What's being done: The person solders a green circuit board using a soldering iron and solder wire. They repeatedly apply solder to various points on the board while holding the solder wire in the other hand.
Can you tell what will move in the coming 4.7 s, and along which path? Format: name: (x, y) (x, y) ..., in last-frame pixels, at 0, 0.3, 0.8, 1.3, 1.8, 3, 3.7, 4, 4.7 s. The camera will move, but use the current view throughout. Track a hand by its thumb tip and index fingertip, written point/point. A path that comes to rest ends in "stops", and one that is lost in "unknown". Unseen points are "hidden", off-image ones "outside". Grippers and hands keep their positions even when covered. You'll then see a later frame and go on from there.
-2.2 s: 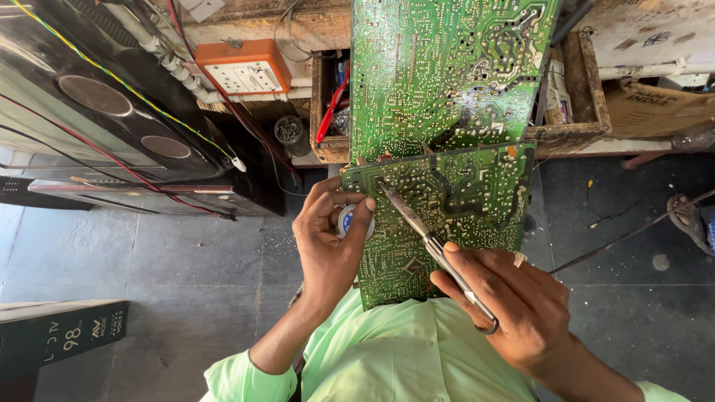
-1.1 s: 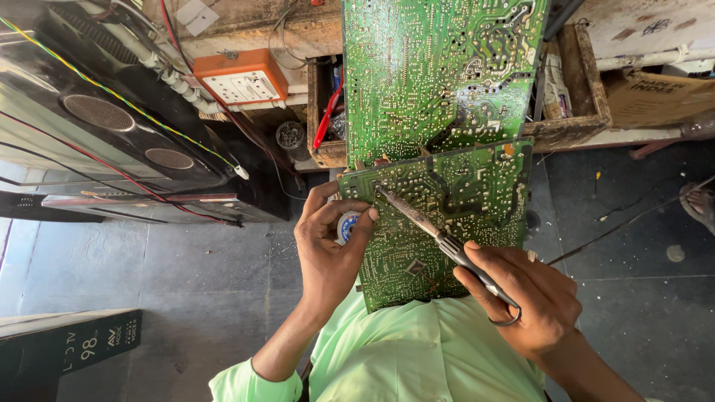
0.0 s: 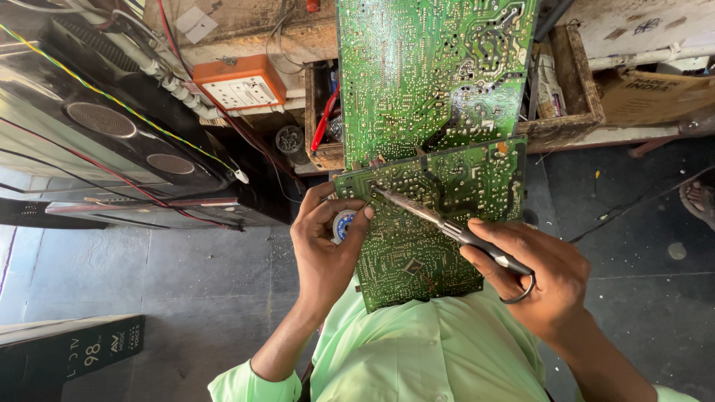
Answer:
soldering iron with black handle: (454, 230) (456, 230) (461, 228) (469, 239) (479, 221) outside outside outside outside
small blue and white solder wire spool: (345, 226) (349, 226) (352, 226) (311, 229) (214, 207) (635, 98) hidden hidden hidden
smaller dark green circuit board: (431, 220) (432, 220) (434, 217) (443, 207) (438, 225) stops
left hand: (368, 212)/(364, 205) (371, 214)/(367, 205) (375, 214)/(372, 205) (331, 233)/(329, 222) (229, 200)/(225, 198) (672, 113)/(663, 113) outside outside outside
right hand: (466, 248)/(476, 217) (473, 249)/(482, 221) (480, 248)/(490, 219) (502, 263)/(507, 238) (536, 305)/(490, 263) outside outside outside outside

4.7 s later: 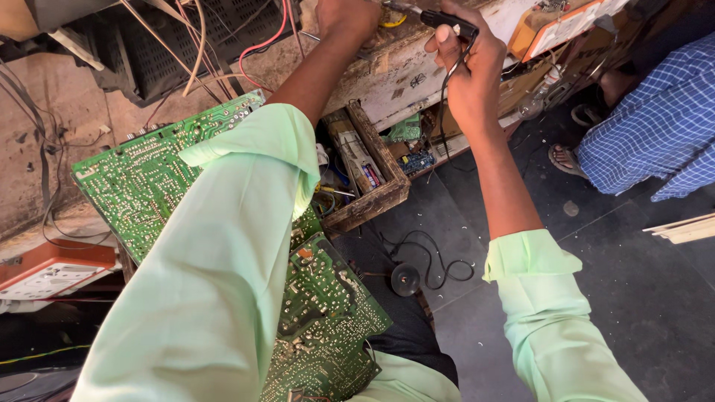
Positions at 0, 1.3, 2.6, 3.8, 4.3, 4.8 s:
soldering iron with black handle: (433, 18) hidden outside outside (260, 391) (262, 393)
smaller dark green circuit board: (313, 322) (294, 328) (305, 323) (299, 334) (296, 337) (294, 340)
left hand: (369, 10)/(363, 20) outside outside outside outside outside

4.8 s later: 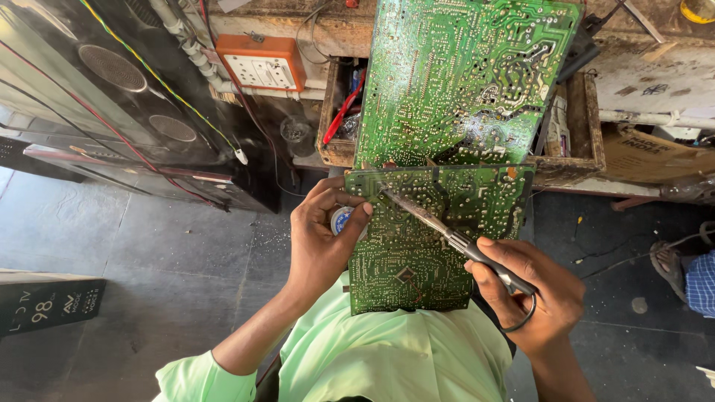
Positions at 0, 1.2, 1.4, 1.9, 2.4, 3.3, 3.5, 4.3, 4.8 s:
soldering iron with black handle: (459, 242) (463, 230) (467, 231) (468, 233) (472, 234) (477, 253) (481, 255) (465, 252) (455, 254)
small blue and white solder wire spool: (345, 221) (345, 222) (348, 222) (352, 218) (259, 218) (331, 223) (342, 218) (347, 216) (348, 215)
smaller dark green circuit board: (433, 237) (433, 238) (434, 237) (435, 233) (419, 218) (434, 233) (436, 235) (442, 238) (442, 237)
left hand: (368, 208)/(366, 205) (369, 212)/(365, 207) (372, 214)/(366, 207) (376, 211)/(373, 205) (273, 226)/(274, 221) (359, 203)/(358, 205) (372, 203)/(366, 200) (376, 200)/(373, 198) (378, 201)/(373, 198)
right hand: (479, 262)/(487, 237) (480, 249)/(493, 221) (489, 249)/(497, 224) (490, 252)/(499, 228) (482, 258)/(484, 240) (502, 268)/(508, 243) (500, 270)/(506, 245) (483, 269)/(489, 248) (463, 275)/(471, 253)

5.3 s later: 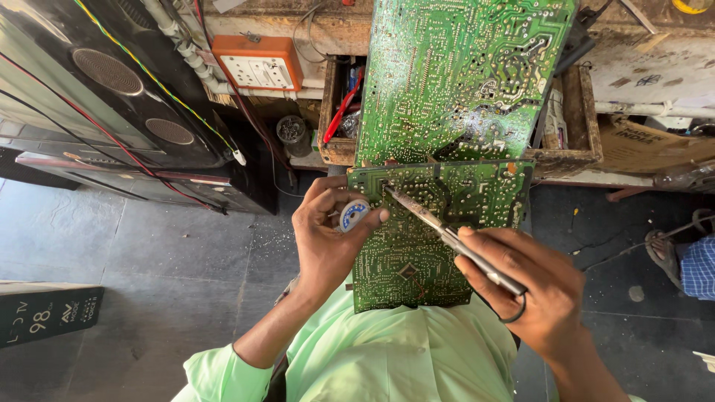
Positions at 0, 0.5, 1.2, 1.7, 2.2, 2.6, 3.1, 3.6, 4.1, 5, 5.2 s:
soldering iron with black handle: (452, 239) (458, 238) (452, 241) (465, 234) (467, 234) (468, 236) (466, 249) (487, 242) (482, 246) (472, 238) (469, 239)
small blue and white solder wire spool: (355, 216) (351, 217) (353, 217) (356, 220) (361, 219) (365, 218) (276, 220) (239, 191) (357, 218) stops
smaller dark green circuit board: (435, 233) (437, 234) (437, 232) (439, 231) (439, 230) (442, 227) (429, 217) (429, 217) (435, 228) (443, 230) (443, 230)
left hand: (385, 212)/(367, 203) (379, 207)/(369, 205) (379, 207)/(372, 200) (382, 209)/(378, 201) (386, 211)/(383, 203) (389, 210)/(386, 201) (293, 227)/(293, 217) (261, 179)/(260, 176) (374, 202)/(375, 195) stops
right hand: (462, 259)/(467, 230) (464, 255)/(480, 225) (454, 258)/(470, 228) (475, 250)/(488, 223) (476, 253)/(489, 223) (476, 257)/(491, 227) (481, 268)/(488, 243) (500, 260)/(511, 228) (501, 263)/(507, 238) (484, 258)/(495, 232) (482, 259)/(494, 235)

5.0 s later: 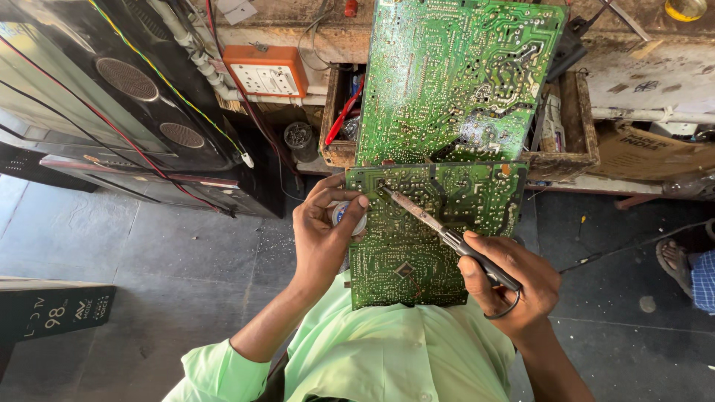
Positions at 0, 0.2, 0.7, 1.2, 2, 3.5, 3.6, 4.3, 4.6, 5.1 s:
soldering iron with black handle: (452, 239) (450, 240) (448, 240) (443, 247) (443, 241) (438, 236) (439, 235) (443, 233) (439, 229) (442, 217)
right hand: (464, 258)/(475, 233) (462, 259)/(474, 235) (460, 259)/(470, 236) (454, 269)/(465, 246) (458, 263)/(459, 242) (443, 257)/(453, 225) (444, 257)/(456, 225) (452, 253)/(458, 222) (450, 255)/(452, 219) (463, 250)/(449, 205)

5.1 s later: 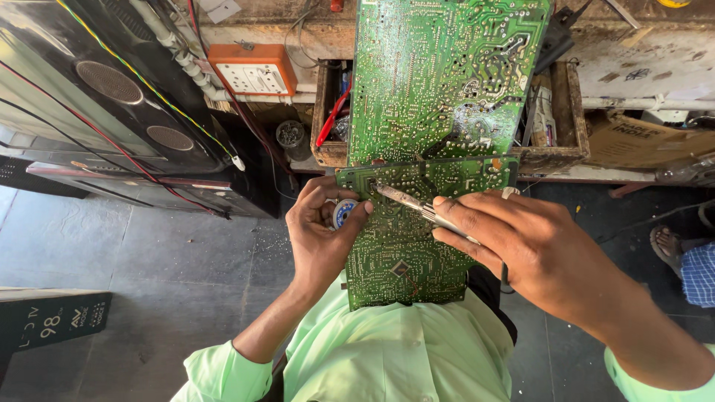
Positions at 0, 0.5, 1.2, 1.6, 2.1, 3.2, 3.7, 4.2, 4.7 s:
soldering iron with black handle: (436, 216) (445, 228) (448, 229) (459, 237) (471, 252) (431, 258) (429, 259) (426, 258) (419, 259)
small blue and white solder wire spool: (346, 213) (339, 213) (343, 219) (331, 218) (327, 244) (329, 237) (327, 236) (325, 236) (321, 235)
left hand: (367, 206)/(357, 201) (358, 207)/(355, 197) (364, 215)/(362, 208) (356, 213)/(354, 204) (343, 237)/(343, 229) (344, 226)/(344, 221) (343, 224)/(341, 220) (342, 223)/(332, 189) (335, 219)/(331, 190)
right hand: (458, 248)/(443, 203) (457, 245)/(464, 217) (463, 249)/(469, 219) (477, 253)/(483, 224) (491, 264)/(493, 241) (443, 275)/(452, 253) (441, 277)/(449, 256) (436, 278)/(439, 256) (430, 278)/(431, 255)

